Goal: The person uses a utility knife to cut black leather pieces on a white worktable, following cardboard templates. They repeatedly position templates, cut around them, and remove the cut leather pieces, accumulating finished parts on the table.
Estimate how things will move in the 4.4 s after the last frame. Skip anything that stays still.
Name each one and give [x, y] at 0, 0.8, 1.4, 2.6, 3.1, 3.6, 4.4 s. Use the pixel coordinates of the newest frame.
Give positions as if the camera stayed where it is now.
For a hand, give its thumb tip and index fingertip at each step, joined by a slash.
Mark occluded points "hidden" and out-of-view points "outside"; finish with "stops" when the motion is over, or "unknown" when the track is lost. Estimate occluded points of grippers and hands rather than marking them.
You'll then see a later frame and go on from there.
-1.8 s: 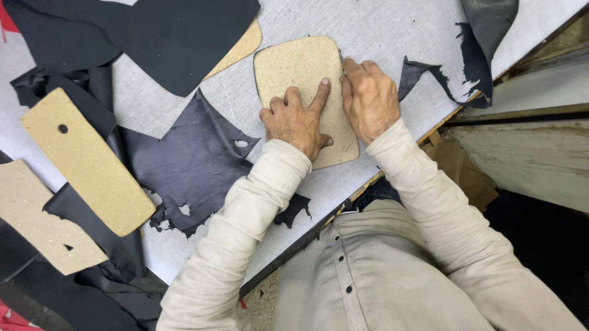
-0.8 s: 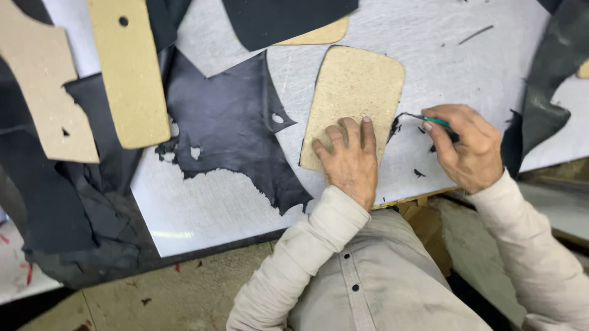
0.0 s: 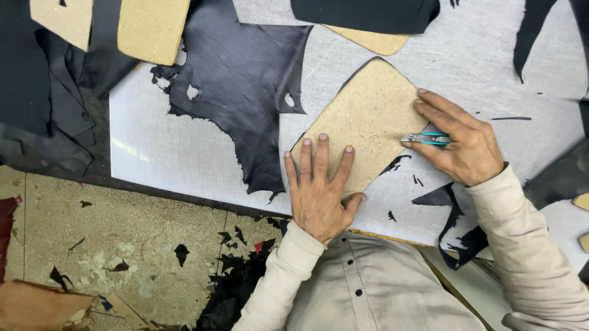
teal utility knife: [430, 138] [377, 115] [338, 124] [446, 43] [430, 106] [460, 198] [436, 214]
rounded rectangular cardboard template: [361, 127] [359, 125] [367, 126] [367, 126] [367, 126] [429, 182] [439, 189]
rounded black leather panel: hidden hidden hidden hidden hidden [356, 125] [325, 107]
left hand: [363, 196]/[351, 149] [374, 191]/[355, 151] [357, 197]/[357, 171] [346, 144]/[370, 96] [354, 161]/[368, 85] [403, 234]/[393, 175] [305, 115]/[292, 109]
right hand: [408, 146]/[417, 105] [388, 123]/[376, 108] [325, 157]/[299, 149] [417, 68]/[393, 55] [447, 122]/[438, 103] [427, 185]/[462, 155] [417, 201]/[456, 177]

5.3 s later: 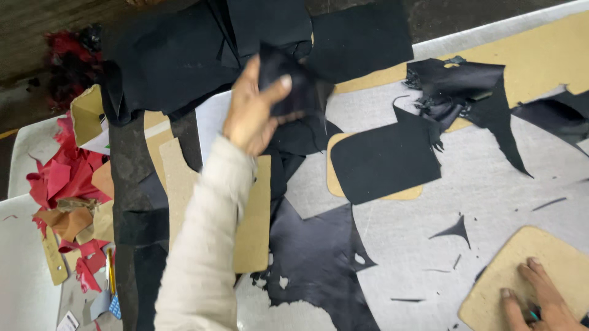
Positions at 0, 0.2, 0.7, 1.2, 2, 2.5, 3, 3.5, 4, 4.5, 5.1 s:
teal utility knife: [534, 314] [540, 305] [558, 280] [578, 253] outside outside outside [380, 250] [375, 304] [566, 325] outside
rounded rectangular cardboard template: [529, 285] [524, 277] [523, 279] [516, 298] outside outside hidden hidden hidden hidden hidden
rounded black leather panel: [293, 85] [272, 12] [266, 22] hidden hidden hidden hidden hidden hidden hidden hidden
large ragged black leather piece: [313, 267] [313, 267] [313, 267] [313, 267] [313, 267] [313, 267] [313, 267] [313, 267] [315, 253] [399, 281] [409, 311]
narrow cardboard template with hole: [253, 216] [253, 216] [253, 216] [253, 216] [253, 216] [253, 216] [253, 216] [253, 216] [255, 193] [217, 200] [215, 206]
left hand: [289, 82]/[279, 48] outside [262, 86]/[241, 72] outside outside outside outside outside/[321, 323] [262, 228]/[227, 200] [242, 229]/[197, 208] outside/[297, 323]
right hand: [500, 274]/[528, 249] [491, 267]/[522, 241] [491, 275]/[540, 242] [540, 264]/[560, 241] outside outside outside [366, 259]/[380, 239] [357, 303]/[377, 291] [520, 317]/[541, 315] [588, 283]/outside

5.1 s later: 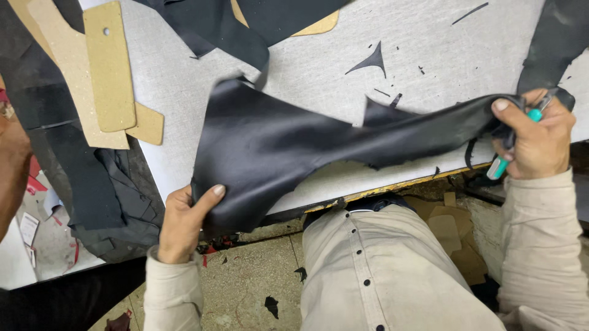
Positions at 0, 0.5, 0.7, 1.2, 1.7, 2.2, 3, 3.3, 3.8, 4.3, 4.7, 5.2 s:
teal utility knife: [520, 136] [552, 56] [524, 90] [518, 101] [550, 106] [310, 71] [432, 83] [451, 127] [459, 153] [465, 159] [348, 132] [311, 68]
large ragged black leather piece: [318, 143] [180, 63] [302, 125] [300, 133] [326, 128] [306, 138] [280, 117] [276, 126] [287, 139] [284, 140] [274, 146] [254, 142]
left hand: [225, 189]/[228, 183] [36, 138]/[41, 123] [191, 172]/[166, 159] [217, 186]/[199, 195] [237, 181]/[211, 177] [218, 172]/[212, 174] [221, 175]/[210, 185] [214, 181]/[199, 182] [218, 195]/[206, 189] [315, 166]/[266, 126] [251, 131]/[209, 97] [198, 80]/[163, 83]
right hand: [490, 98]/[508, 107] outside [482, 69]/[490, 64] [479, 79]/[488, 78] [502, 98]/[520, 92] [295, 87]/[308, 77] [407, 93]/[430, 92] [428, 127]/[444, 130] [433, 153]/[449, 153] [443, 167]/[460, 163] [338, 132]/[345, 111] [298, 84]/[313, 57]

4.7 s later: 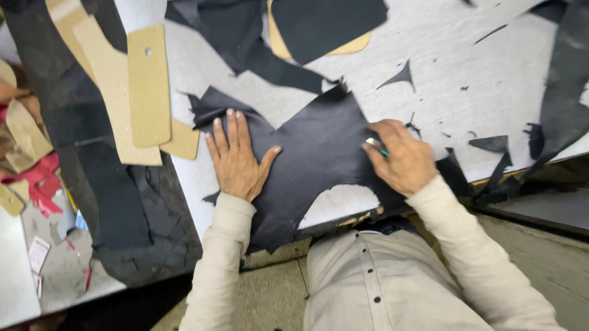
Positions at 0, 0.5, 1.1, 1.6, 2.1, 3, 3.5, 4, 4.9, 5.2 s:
teal utility knife: [378, 147] [339, 87] [338, 92] [377, 76] [503, 21] outside hidden hidden [401, 155] [400, 159]
large ragged black leather piece: [308, 161] [284, 158] [282, 159] [282, 160] [293, 200] stops
large notched cardboard template: hidden outside outside hidden hidden outside outside [391, 19] [303, 148] [304, 150]
left hand: [276, 149]/[236, 115] [228, 98]/[192, 102] [220, 97]/[191, 65] [402, 174]/[365, 114] [262, 182]/[206, 181] [386, 144]/[336, 117] [395, 139]/[339, 111] [273, 194]/[228, 192] [253, 214]/[240, 203] [256, 220]/[244, 210]
right hand: [368, 147]/[375, 128] [326, 102]/[340, 77] [330, 94]/[340, 79] [354, 75]/[364, 61] [471, 32]/[474, 14] outside outside [461, 21]/[459, 18] [392, 146]/[388, 132] [389, 152]/[380, 141]

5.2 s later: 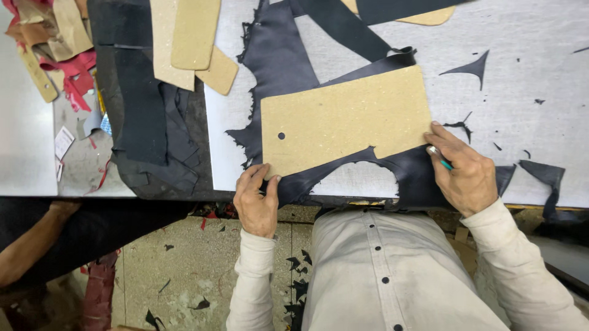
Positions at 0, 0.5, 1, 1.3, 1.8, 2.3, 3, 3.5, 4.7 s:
teal utility knife: [442, 160] [422, 158] [432, 170] [435, 170] [505, 158] [390, 178] [342, 176] [428, 175] [544, 137]
left hand: [275, 177]/[265, 164] [270, 181]/[259, 170] [262, 183]/[257, 173] [263, 183]/[257, 173] [207, 208]/[204, 197] [268, 146]/[288, 125] [291, 148]/[327, 120] [272, 158]/[321, 124] [253, 161]/[300, 135]
right hand: [432, 150]/[427, 135] [431, 159]/[418, 131] [436, 169]/[420, 139] [438, 169]/[420, 138] [492, 162]/[503, 135] [394, 183]/[388, 174] [302, 193]/[290, 180] [399, 165]/[395, 153] [548, 154]/[539, 124]

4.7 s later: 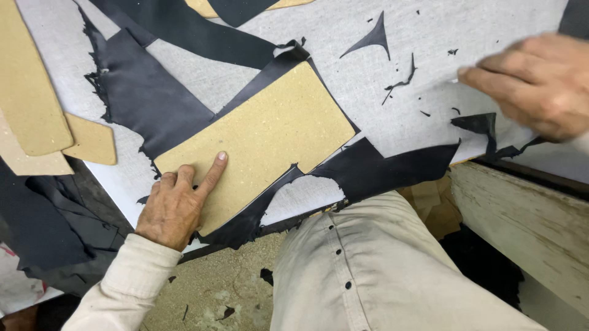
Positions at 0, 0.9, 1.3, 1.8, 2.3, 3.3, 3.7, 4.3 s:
teal utility knife: [465, 78] [300, 100] [233, 109] [395, 16] [316, 61] [290, 211] [293, 239] [297, 280]
left hand: [186, 202]/[224, 155] [230, 176]/[231, 135] [252, 185]/[243, 157] [249, 202]/[228, 156] [247, 202]/[226, 158] [196, 147]/[211, 123] [270, 120]/[288, 94] [255, 108]/[284, 92]
right hand: [473, 93]/[456, 66] [288, 79]/[244, 65] [202, 157]/[170, 139] [409, 24]/[401, 15] [334, 77]/[326, 55] [287, 213]/[286, 198] [195, 174]/[196, 165] [295, 283]/[300, 275]

